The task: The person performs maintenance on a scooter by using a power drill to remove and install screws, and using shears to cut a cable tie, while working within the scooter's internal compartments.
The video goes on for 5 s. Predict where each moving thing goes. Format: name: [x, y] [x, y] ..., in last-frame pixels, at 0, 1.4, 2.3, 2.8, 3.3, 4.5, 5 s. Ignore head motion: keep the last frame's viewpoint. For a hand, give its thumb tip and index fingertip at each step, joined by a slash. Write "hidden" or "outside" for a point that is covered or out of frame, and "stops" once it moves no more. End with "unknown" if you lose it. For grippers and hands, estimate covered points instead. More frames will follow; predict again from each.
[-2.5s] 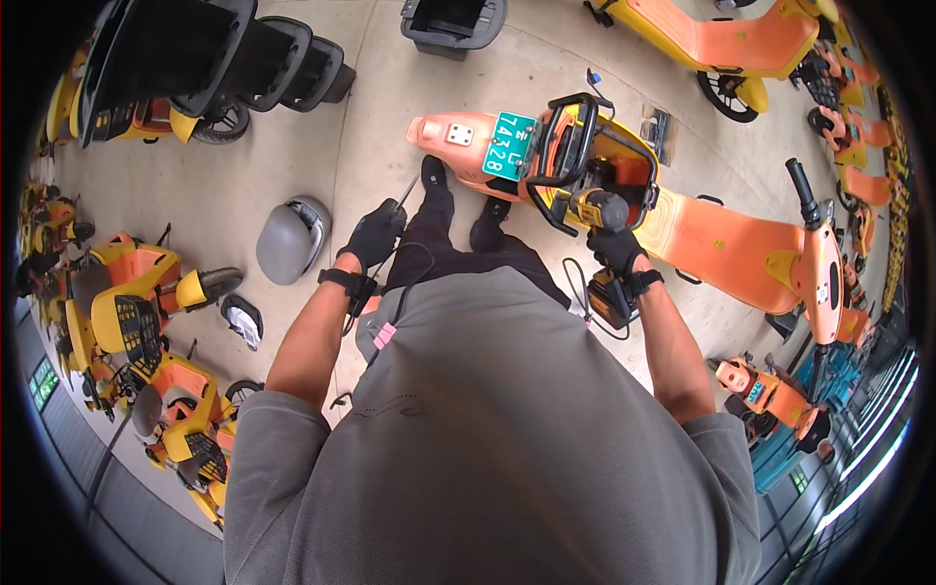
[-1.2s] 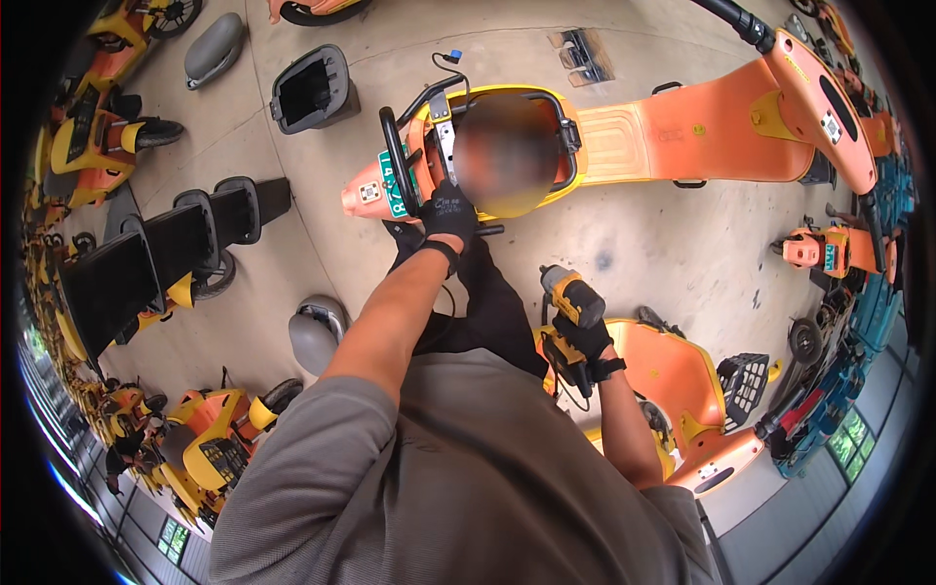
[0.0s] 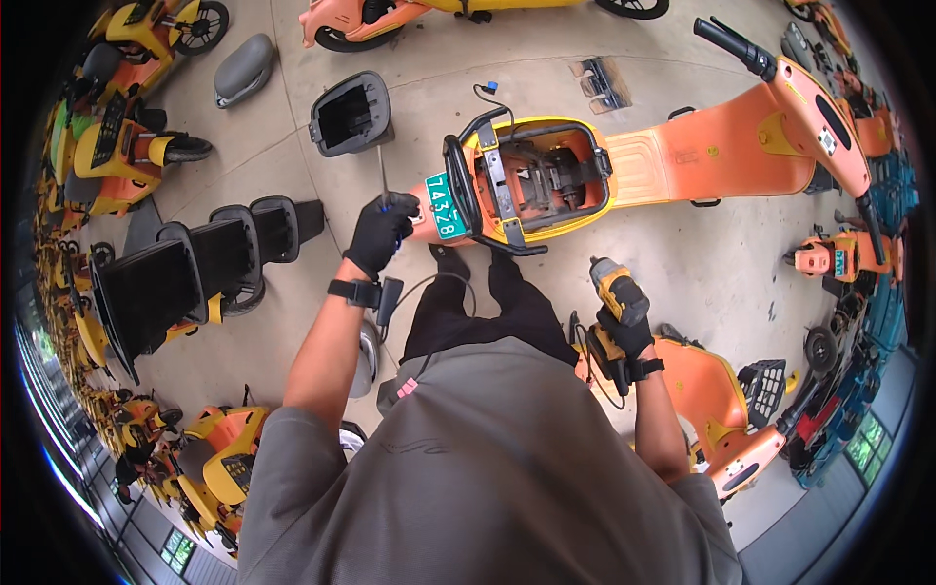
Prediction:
yellow and black cordless drill: [614, 319] [662, 201] [636, 170] stops
blue-handled scissors: [386, 202] [538, 274] [583, 221] [590, 205] [558, 175] hidden hidden
left hand: [408, 206]/[414, 206] [534, 297]/[535, 266] [586, 231]/[585, 227] [590, 222]/[587, 203] [488, 200]/[449, 181] [473, 208]/[441, 196] [481, 224]/[442, 203]
right hand: [600, 316]/[603, 296] [649, 190]/[660, 181] [643, 177]/[652, 166] [591, 235]/[586, 218] [566, 183]/[566, 183] [549, 163]/[551, 153] [549, 160]/[549, 150]

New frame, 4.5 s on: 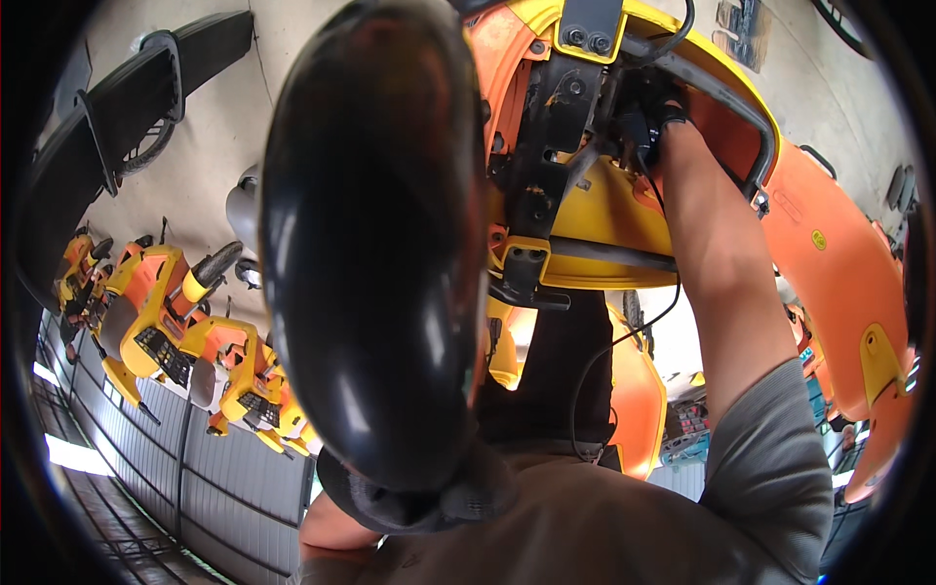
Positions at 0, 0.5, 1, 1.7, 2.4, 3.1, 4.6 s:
blue-handled scissors: hidden hidden hidden [717, 364] [541, 165] [515, 138] hidden
left hand: [448, 307]/[352, 221] [455, 377]/[344, 282] [468, 393]/[370, 287] [474, 307]/[428, 256] [219, 365]/[152, 199] [231, 434]/[184, 420] [237, 402]/[178, 317]
right hand: [625, 71]/[632, 57] [625, 66]/[631, 51] [623, 73]/[626, 55] [700, 398]/[704, 369] [538, 175]/[531, 172] [511, 140]/[508, 137] [514, 140]/[509, 135]

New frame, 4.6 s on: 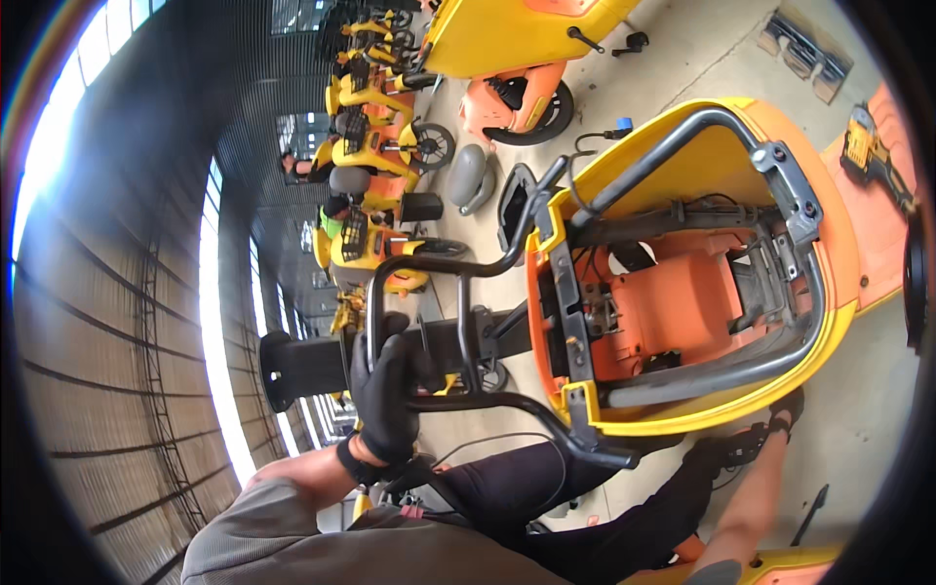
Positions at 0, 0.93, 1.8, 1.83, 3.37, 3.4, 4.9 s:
blue-handled scissors: hidden [784, 547] [387, 367] [381, 353] [306, 380] [305, 385] [393, 416]
left hand: [384, 349]/[392, 333] [519, 328]/[511, 293] [382, 418]/[418, 413] [361, 425]/[401, 423] [322, 463]/[396, 413] [337, 467]/[407, 420] [379, 347]/[426, 324]
right hand: [793, 375]/[789, 374] [761, 548]/[764, 546] [384, 455]/[419, 396] [378, 439]/[413, 375] [287, 461]/[326, 416] [284, 461]/[324, 416] [395, 440]/[411, 404]

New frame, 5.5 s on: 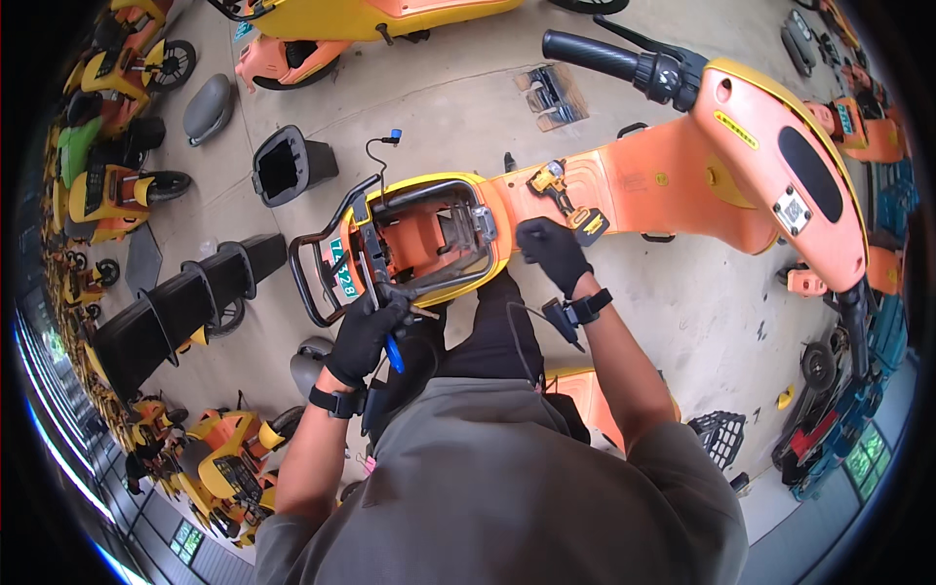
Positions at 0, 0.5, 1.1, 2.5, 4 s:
yellow and black cordless drill: [566, 200] [577, 205] [604, 225] [568, 304] [472, 216]
blue-handled scissors: [385, 325] [395, 322] [362, 331] [290, 423] [304, 329]
metal driver bit: [421, 310] [433, 307] [389, 307] [357, 428] [351, 214]
left hand: [401, 303]/[409, 299] [415, 314]/[421, 307] [382, 313]/[390, 299] [313, 432]/[327, 402] [299, 311]/[299, 298]
right hand: [522, 239]/[521, 236] [560, 210]/[578, 201] [591, 235]/[593, 222] [519, 346]/[512, 313] [458, 253]/[441, 229]

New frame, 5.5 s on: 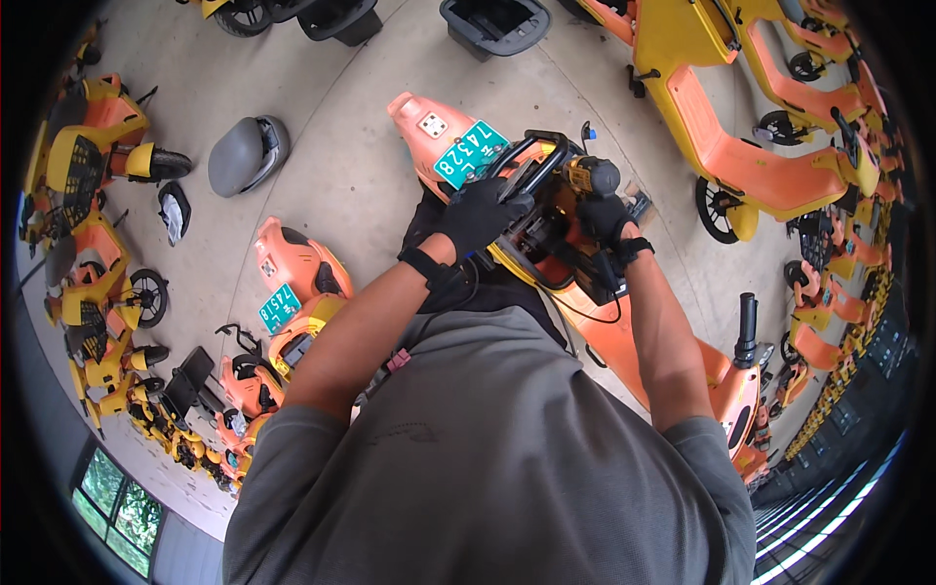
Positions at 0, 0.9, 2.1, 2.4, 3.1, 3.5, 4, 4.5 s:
yellow and black cordless drill: [595, 212] [599, 218] [587, 258] [574, 226] [588, 215] [597, 213] [580, 221] [582, 228]
blue-handled scissors: [494, 209] [499, 201] [477, 201] [478, 199] [493, 205] [492, 204] [510, 211] [508, 211]
metal driver bit: hidden hidden [568, 190] [553, 167] hidden hidden hidden hidden
left hand: [530, 202]/[517, 198] [528, 208]/[518, 199] [510, 199]/[507, 201] [510, 200]/[507, 199] [523, 205]/[510, 210] [515, 204]/[507, 214] [533, 211]/[517, 221] [530, 209]/[511, 222]
right hand: [577, 207]/[578, 211] [580, 212]/[578, 219] [574, 248]/[573, 236] [562, 218]/[561, 216] [566, 208]/[568, 199] [576, 210]/[573, 207] [564, 209]/[560, 211] [569, 216]/[566, 215]

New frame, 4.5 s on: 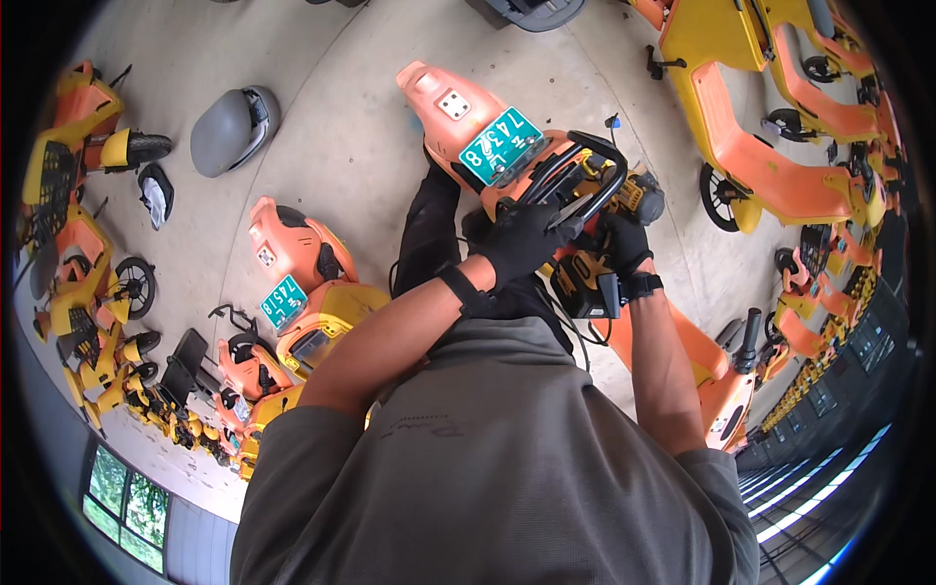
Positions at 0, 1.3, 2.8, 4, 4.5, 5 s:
yellow and black cordless drill: [614, 234] [610, 309] [610, 338] [618, 338] [653, 275] [641, 272]
blue-handled scissors: [553, 224] [597, 193] [651, 156] [538, 168] [335, 225] [251, 298]
black tubular rear grab rack: [582, 183] [582, 183] [598, 189] [532, 192] [358, 199] [260, 261]
left hand: [578, 227]/[553, 233] [600, 198]/[599, 180] [669, 168]/[656, 161] [568, 174]/[550, 175] [353, 214]/[355, 220] [236, 282]/[238, 283]
right hand: [601, 221]/[598, 219] [600, 301]/[606, 296] [598, 332]/[604, 328] [607, 330]/[612, 325] [625, 285]/[631, 269] [606, 277]/[613, 262]

